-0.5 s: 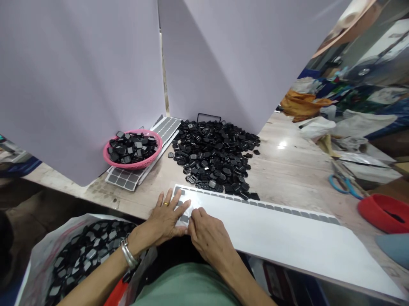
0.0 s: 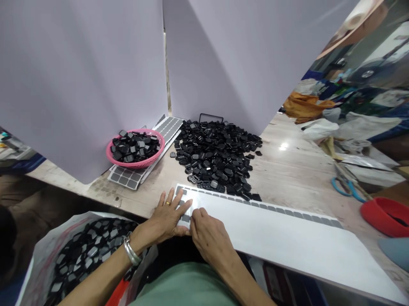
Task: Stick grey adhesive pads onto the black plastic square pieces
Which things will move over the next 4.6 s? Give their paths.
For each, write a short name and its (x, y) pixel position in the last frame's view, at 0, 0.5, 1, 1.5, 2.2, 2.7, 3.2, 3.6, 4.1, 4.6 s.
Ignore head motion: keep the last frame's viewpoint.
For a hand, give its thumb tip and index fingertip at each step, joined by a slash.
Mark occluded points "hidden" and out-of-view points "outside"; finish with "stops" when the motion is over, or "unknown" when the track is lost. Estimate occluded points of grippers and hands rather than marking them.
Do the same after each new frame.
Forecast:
grey adhesive pad: (186, 218) (196, 231) (229, 246) (226, 254) (229, 249) (229, 228) (225, 227) (226, 225) (222, 226) (219, 228)
small metal blade tool: hidden hidden hidden hidden hidden (240, 230) (233, 227) (234, 226) (230, 225) hidden
right hand: (196, 223)/(193, 223) (205, 230)/(206, 236) (238, 243)/(239, 255) (236, 248)/(224, 221) (235, 247)/(222, 227) (244, 235)/(235, 223) (240, 234)/(230, 229) (241, 232)/(232, 226) (238, 233)/(227, 229) (234, 234)/(226, 235)

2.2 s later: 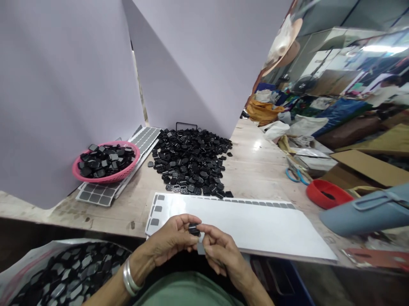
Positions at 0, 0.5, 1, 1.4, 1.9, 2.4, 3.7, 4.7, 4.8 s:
grey adhesive pad: (201, 248) (201, 227) (197, 227) (199, 225) (195, 227) (193, 230) (202, 227) (193, 230) (193, 230)
small metal blade tool: hidden (210, 227) (204, 226) (205, 225) (201, 225) hidden (208, 227) (200, 228) (200, 228)
right hand: (205, 244)/(196, 228) (213, 231)/(207, 221) (210, 231)/(202, 228) (211, 229)/(203, 225) (208, 230)/(200, 229) (206, 232)/(199, 235) (213, 229)/(211, 234) (205, 232)/(199, 234) (204, 232)/(199, 235)

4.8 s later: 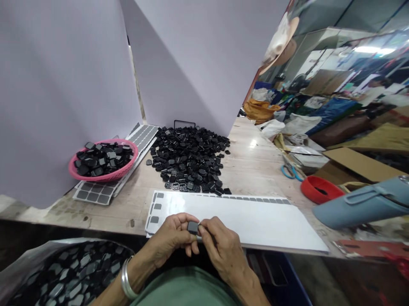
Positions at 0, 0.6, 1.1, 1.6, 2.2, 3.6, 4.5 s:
black plastic square piece: hidden hidden hidden hidden hidden (170, 177) (195, 228)
grey adhesive pad: (193, 226) (187, 232) hidden hidden hidden hidden hidden
grey adhesive pad: (154, 219) (154, 219) (154, 219) (154, 219) (153, 231) (201, 236) (200, 250)
small metal blade tool: (199, 224) (189, 221) (181, 219) hidden hidden hidden hidden
left hand: (199, 238)/(199, 222) (189, 226)/(188, 227) (108, 245)/(114, 230) (158, 227)/(160, 204) (156, 228)/(160, 204) (173, 182)/(176, 177) (202, 239)/(199, 223)
right hand: (204, 228)/(199, 230) (195, 231)/(193, 239) (186, 219)/(183, 221) (166, 219)/(163, 219) (162, 225)/(164, 230) (210, 235)/(204, 228) (210, 247)/(199, 225)

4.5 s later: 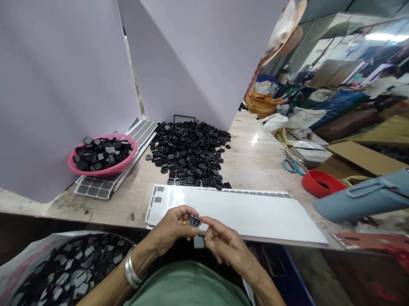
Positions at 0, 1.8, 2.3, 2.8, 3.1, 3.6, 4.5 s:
black plastic square piece: (194, 221) hidden hidden (139, 203) hidden hidden hidden
grey adhesive pad: (158, 200) (158, 200) (158, 200) (158, 200) (158, 200) (158, 200) (173, 208)
small metal blade tool: hidden hidden hidden hidden (184, 203) (162, 198) hidden
left hand: (201, 232)/(198, 217) (180, 219)/(179, 217) unknown

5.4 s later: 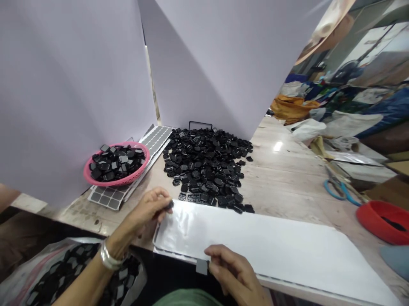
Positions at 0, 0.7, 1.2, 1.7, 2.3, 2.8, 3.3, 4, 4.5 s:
black plastic square piece: (169, 205) (198, 257) (200, 261) (199, 256) (200, 257) (198, 256) (197, 256) (197, 257) (195, 251)
grey adhesive pad: (202, 267) (201, 303) (205, 258) (202, 256) (200, 255) (198, 254) (198, 255) (198, 255) (214, 252)
small metal blade tool: hidden hidden (215, 260) (211, 258) (209, 256) (205, 256) (205, 253) (206, 255) (222, 254)
left hand: (173, 196)/(168, 198) (207, 274)/(207, 251) (206, 281)/(207, 254) (206, 275)/(205, 250) (207, 276)/(207, 251) (207, 266)/(204, 251) (209, 274)/(203, 249) (209, 273)/(202, 250) (204, 261)/(201, 246)
right hand: (212, 261)/(204, 254) (212, 298)/(201, 267) (220, 265)/(210, 255) (219, 264)/(209, 254) (218, 264)/(209, 264) (212, 264)/(205, 268) (212, 261)/(205, 261) (209, 256)/(208, 263) (224, 255)/(223, 261)

